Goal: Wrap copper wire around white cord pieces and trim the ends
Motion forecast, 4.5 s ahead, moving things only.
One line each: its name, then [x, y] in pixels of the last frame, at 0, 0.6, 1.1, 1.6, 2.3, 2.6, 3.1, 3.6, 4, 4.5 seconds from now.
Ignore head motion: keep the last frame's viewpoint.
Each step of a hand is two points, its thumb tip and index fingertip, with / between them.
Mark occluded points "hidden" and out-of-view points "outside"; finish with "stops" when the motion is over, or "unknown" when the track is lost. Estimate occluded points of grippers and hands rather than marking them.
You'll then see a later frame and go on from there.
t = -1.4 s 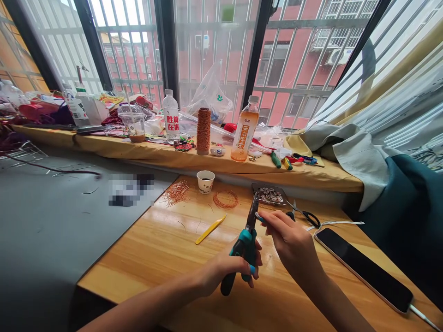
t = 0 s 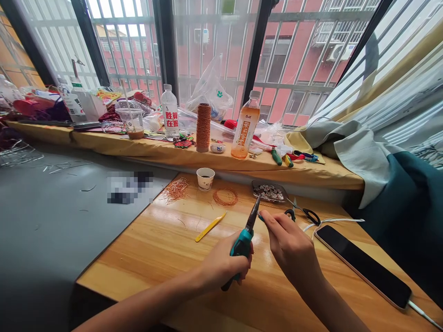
teal-handled pliers: [244, 239] [241, 237] [243, 230] [244, 229] [243, 228] [243, 231] [243, 232] [243, 230] [242, 230] [252, 243]
white cord piece: [259, 214] [254, 213] [253, 206] [253, 206] [256, 207] [253, 208] [253, 210] [254, 208] [256, 210] [268, 217]
left hand: [246, 268]/[252, 254] [243, 263]/[249, 252] [244, 254]/[250, 243] [246, 252]/[251, 242] [245, 249]/[253, 240] [246, 254]/[251, 244] [247, 252]/[251, 244] [249, 251]/[252, 241] [245, 251]/[249, 244] [252, 289]/[274, 269]
right hand: [269, 221]/[257, 212] [261, 222]/[251, 214] [258, 213]/[251, 211] [261, 212]/[252, 209] [262, 213]/[252, 206] [260, 214]/[251, 207] [260, 215]/[250, 208] [262, 217]/[251, 208] [263, 218]/[251, 208] [275, 226]/[263, 220]

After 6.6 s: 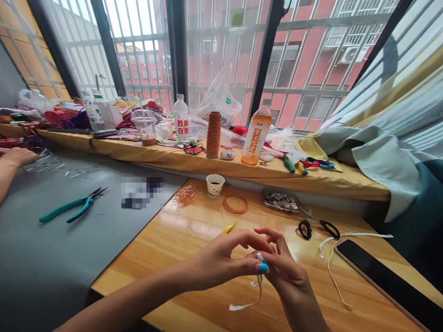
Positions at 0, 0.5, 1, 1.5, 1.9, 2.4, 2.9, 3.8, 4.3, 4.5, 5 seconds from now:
black-handled scissors: [315, 224] [315, 224] [310, 227] [324, 216] [270, 247] [258, 257] [253, 263] [257, 259] [261, 257] [271, 239] [304, 237]
white cord piece: [260, 275] [258, 231] [254, 247] [245, 236] [243, 228] [236, 220] [241, 225] [246, 232] [243, 227] [237, 211] [244, 224]
left hand: [269, 274]/[279, 256] [257, 235]/[264, 246] [251, 235]/[250, 252] [241, 225]/[239, 237] [238, 220]/[236, 231] [232, 211]/[229, 226] [232, 218]/[234, 226] [236, 224]/[239, 233] [235, 220]/[238, 228] [229, 209]/[235, 216] [248, 229]/[242, 232]
right hand: [261, 262]/[249, 261] [302, 218]/[308, 207] [313, 230]/[311, 224] [325, 210]/[301, 210] [274, 250]/[254, 235] [263, 272]/[246, 243] [249, 279]/[240, 255] [245, 270]/[247, 265] [249, 264]/[246, 259] [269, 246]/[271, 222] [289, 231]/[281, 221]

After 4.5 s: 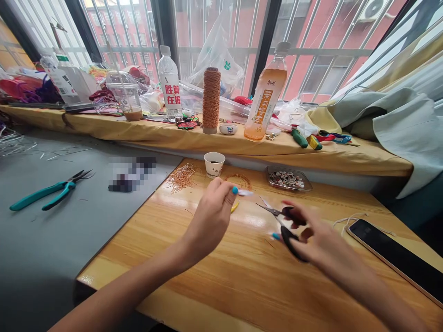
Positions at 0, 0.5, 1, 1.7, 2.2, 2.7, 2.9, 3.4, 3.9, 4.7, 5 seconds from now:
black-handled scissors: [285, 223] [330, 224] stops
white cord piece: [244, 193] [253, 207] [274, 224] [265, 225] [273, 238] [273, 223] [270, 227] [271, 240] [267, 244] [255, 224] [252, 216]
left hand: [235, 190]/[242, 198] [258, 213]/[250, 216] [267, 234]/[262, 235] [250, 220]/[257, 220] [239, 219]/[236, 219] [251, 219]/[261, 212] [256, 223]/[262, 217] [264, 219]/[271, 221] [264, 219]/[270, 224] [255, 202]/[254, 212] [239, 186]/[238, 193]
right hand: [281, 230]/[282, 203] [305, 213]/[292, 202] [273, 226]/[258, 240] [270, 229]/[266, 239] [288, 241]/[296, 258] [280, 229]/[271, 238] [277, 233]/[265, 239] [268, 232]/[260, 241] [263, 234]/[260, 250] [257, 241]/[241, 234] [265, 238]/[257, 251]

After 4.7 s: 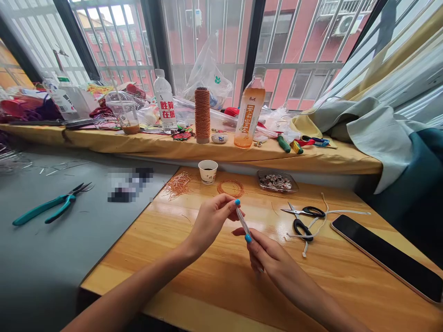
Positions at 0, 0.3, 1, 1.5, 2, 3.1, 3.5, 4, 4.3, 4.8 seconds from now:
white cord piece: [243, 222] [239, 215] [237, 210] [233, 213] [230, 217] [261, 232] [263, 232] [258, 231] [256, 232] [248, 233]
left hand: [242, 202]/[242, 211] [228, 189]/[228, 196] [220, 183]/[220, 190] [219, 184]/[221, 191] [226, 188]/[225, 193] [253, 243]/[262, 241] [255, 238]/[259, 240] [251, 219]/[250, 219] [249, 216]/[248, 217] [247, 216]/[247, 218]
right hand: [244, 236]/[233, 232] [250, 233]/[245, 246] [258, 231]/[249, 231] [252, 241]/[247, 252] [257, 221]/[248, 219] [255, 221]/[250, 217] [257, 219]/[252, 223] [256, 218]/[247, 218] [253, 222]/[244, 225] [244, 233]/[237, 238]

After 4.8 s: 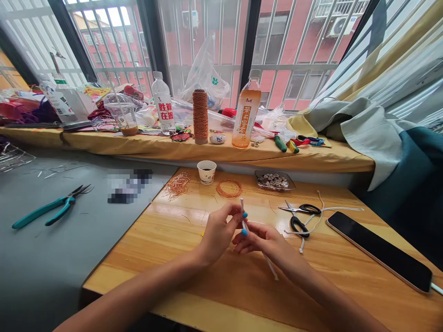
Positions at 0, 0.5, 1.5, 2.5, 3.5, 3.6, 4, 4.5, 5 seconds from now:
white cord piece: [246, 231] [252, 234] [250, 216] [251, 230] [254, 218] [258, 223] [250, 231] [250, 223] [250, 215]
left hand: [245, 214]/[245, 216] [244, 212]/[242, 213] [245, 209]/[241, 214] [250, 217]/[249, 224] [243, 211]/[246, 211] [245, 222]/[250, 211] [249, 228]/[254, 222] [251, 227]/[251, 227] [254, 221]/[250, 224]
right hand: [242, 230]/[236, 235] [245, 226]/[239, 234] [250, 217]/[249, 229] [249, 226]/[239, 233] [251, 223]/[249, 231] [257, 217]/[254, 221] [255, 220]/[252, 223] [252, 224]/[251, 233] [251, 225]/[247, 231]

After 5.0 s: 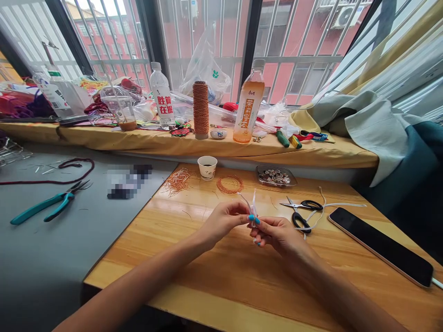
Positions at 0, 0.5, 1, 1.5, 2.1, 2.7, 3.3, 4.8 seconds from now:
white cord piece: [253, 211] [250, 210] [248, 208] [248, 213] [249, 213] [249, 214] [249, 221] [254, 220]
left hand: [257, 217]/[253, 220] [252, 214]/[247, 216] [251, 214]/[246, 216] [247, 207]/[246, 206] [245, 207]/[242, 207] [245, 210]/[244, 210] [241, 212]/[243, 206] [248, 218]/[250, 220]
right hand: [254, 221]/[250, 228] [255, 224]/[242, 215] [248, 224]/[238, 218] [250, 222]/[241, 215] [251, 224]/[239, 213] [251, 222]/[243, 226] [250, 227]/[254, 239] [260, 222]/[256, 234]

